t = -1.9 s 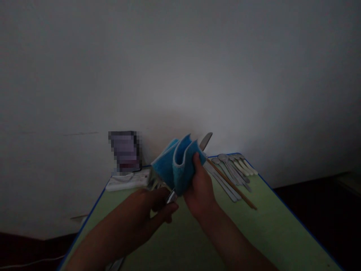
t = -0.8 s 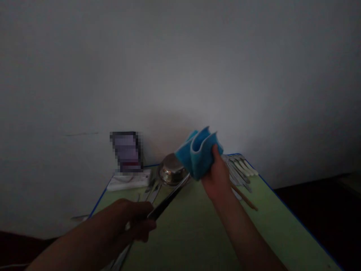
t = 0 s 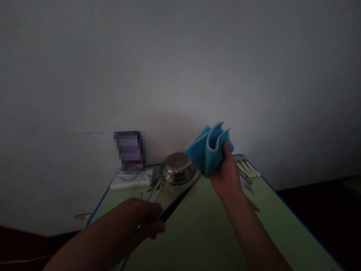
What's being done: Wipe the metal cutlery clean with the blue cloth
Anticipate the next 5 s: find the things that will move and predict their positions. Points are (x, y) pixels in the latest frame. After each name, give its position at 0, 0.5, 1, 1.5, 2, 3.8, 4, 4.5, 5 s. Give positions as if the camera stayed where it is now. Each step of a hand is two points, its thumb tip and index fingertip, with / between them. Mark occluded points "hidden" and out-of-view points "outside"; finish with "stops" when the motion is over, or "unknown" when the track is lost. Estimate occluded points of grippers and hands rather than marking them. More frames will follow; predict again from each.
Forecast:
blue cloth: (210, 149) (176, 167) (220, 157) (231, 167) (224, 169) (192, 165) (189, 161) (189, 160) (205, 154)
metal table knife: (190, 187) (174, 198) (191, 188) (195, 194) (192, 202) (183, 188) (183, 189) (186, 184) (192, 186)
left hand: (164, 225)/(160, 233) (170, 220)/(165, 230) (162, 227)/(162, 228) (171, 229)/(182, 210) (182, 247)/(173, 247) (174, 213)/(178, 215) (174, 212)/(173, 224) (183, 197)/(184, 207) (184, 204)/(182, 216)
right hand: (224, 141)/(212, 138) (195, 155)/(184, 154) (227, 139)/(218, 144) (230, 147)/(223, 152) (218, 146)/(214, 155) (205, 149)/(192, 148) (207, 149)/(196, 146) (208, 149)/(197, 146) (217, 145)/(206, 142)

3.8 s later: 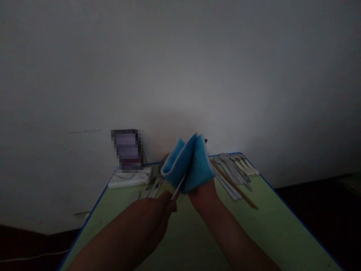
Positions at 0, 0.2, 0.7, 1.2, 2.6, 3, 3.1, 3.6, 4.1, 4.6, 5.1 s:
blue cloth: (190, 164) (186, 160) (187, 159) (203, 153) (213, 160) (183, 165) (192, 158) (198, 152) (203, 144) (182, 158) (175, 159)
metal table knife: (180, 187) (181, 188) (183, 183) (190, 185) (191, 195) (180, 185) (185, 186) (188, 178) (189, 188) (170, 183) (170, 186)
left hand: (171, 213)/(175, 214) (171, 212)/(170, 223) (179, 196)/(181, 207) (181, 203)/(179, 215) (178, 243)/(184, 241) (168, 212)/(181, 216) (166, 219)/(181, 224) (163, 216)/(178, 219) (167, 253)/(182, 240) (157, 193)/(162, 176) (164, 218)/(162, 211)
right hand: (202, 148)/(189, 147) (205, 148)/(194, 144) (205, 147)/(195, 145) (215, 144)/(204, 140) (218, 140)/(211, 152) (197, 152)/(189, 147) (206, 147)/(198, 143) (212, 139)/(198, 135) (214, 140)/(207, 133) (190, 151)/(183, 148) (182, 150)/(177, 147)

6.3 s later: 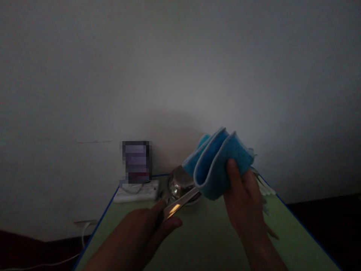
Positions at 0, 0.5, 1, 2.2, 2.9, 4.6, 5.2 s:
blue cloth: (218, 163) (215, 163) (225, 168) (213, 162) (206, 165) (224, 169) (204, 167)
metal table knife: (192, 194) (192, 192) (194, 187) (193, 188) (193, 193) (198, 198) (191, 186)
left hand: (178, 218)/(176, 215) (178, 221)/(181, 214) (171, 214)/(174, 219) (176, 208)/(176, 217) (181, 213)/(179, 224) (180, 242)/(186, 212) (169, 200)/(166, 217)
right hand: (227, 163)/(220, 159) (231, 157)/(220, 156) (235, 153)/(225, 152) (225, 161)/(214, 159) (221, 160)/(210, 154) (227, 155)/(222, 156) (209, 165)/(206, 163)

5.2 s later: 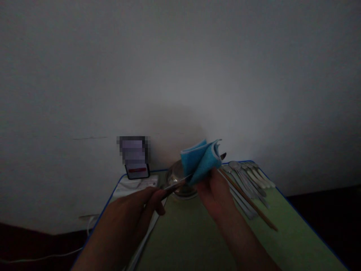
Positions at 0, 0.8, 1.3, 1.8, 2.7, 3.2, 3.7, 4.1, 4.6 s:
blue cloth: (201, 160) (221, 181) (244, 172) (230, 179) (222, 166) (220, 169) (209, 166) (214, 160) (234, 164)
metal table knife: (186, 179) (193, 202) (203, 196) (195, 201) (193, 195) (188, 196) (184, 186) (188, 185) (197, 200)
left hand: (162, 194)/(161, 211) (183, 217)/(178, 234) (173, 238)/(168, 249) (174, 232)/(171, 243) (168, 233)/(175, 230) (166, 229)/(168, 224) (166, 210)/(169, 221) (169, 208)/(176, 196) (169, 244)/(176, 212)
right hand: (205, 159)/(202, 157) (220, 163)/(215, 172) (239, 153)/(236, 163) (225, 159)/(221, 174) (230, 151)/(219, 152) (220, 157)/(213, 166) (224, 156)/(205, 151) (228, 148)/(219, 142) (234, 151)/(226, 153)

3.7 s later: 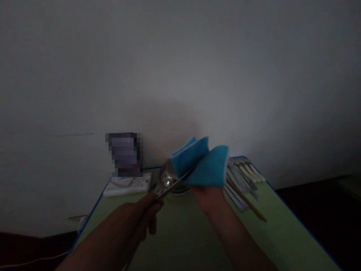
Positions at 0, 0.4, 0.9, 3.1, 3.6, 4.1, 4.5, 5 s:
blue cloth: (201, 163) (207, 156) (227, 160) (179, 163) (211, 150) (207, 153) (210, 195) (218, 195)
metal table knife: (176, 183) (181, 182) (189, 197) (170, 187) (184, 187) (201, 191) (203, 222) (206, 222)
left hand: (157, 208)/(161, 218) (160, 206)/(168, 193) (160, 242)/(168, 209) (175, 193)/(171, 207) (166, 211)/(154, 227) (202, 207)/(201, 221) (202, 240)/(202, 243) (206, 245)/(208, 240)
right hand: (217, 152)/(198, 147) (221, 144)/(212, 138) (226, 147)/(219, 149) (188, 165)/(178, 163) (217, 149)/(213, 144) (213, 152)/(202, 152) (216, 195)/(212, 207) (225, 197)/(216, 193)

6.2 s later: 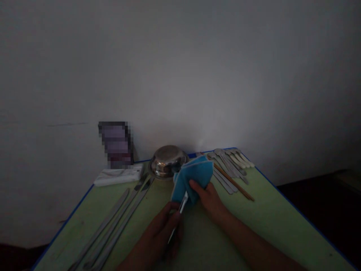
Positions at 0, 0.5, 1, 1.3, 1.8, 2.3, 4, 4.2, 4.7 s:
blue cloth: (192, 178) (195, 176) (200, 175) (203, 173) (195, 176) (198, 176) (196, 175) (197, 175) (190, 181)
metal table knife: (183, 205) (184, 198) (187, 201) (188, 201) (184, 200) (186, 201) (179, 194) (178, 193) (179, 200)
left hand: (182, 211)/(185, 212) (179, 212)/(182, 202) (180, 218)/(187, 205) (180, 218)/(187, 206) (176, 217)/(183, 204) (178, 217)/(184, 208) (154, 204)/(160, 215) (156, 205)/(161, 209) (175, 212)/(177, 208)
right hand: (192, 181)/(189, 182) (193, 180)/(191, 178) (202, 171)/(198, 170) (207, 169)/(203, 168) (194, 177)/(191, 177) (203, 170)/(197, 170) (197, 173)/(195, 171) (199, 170)/(196, 169) (191, 182)/(188, 181)

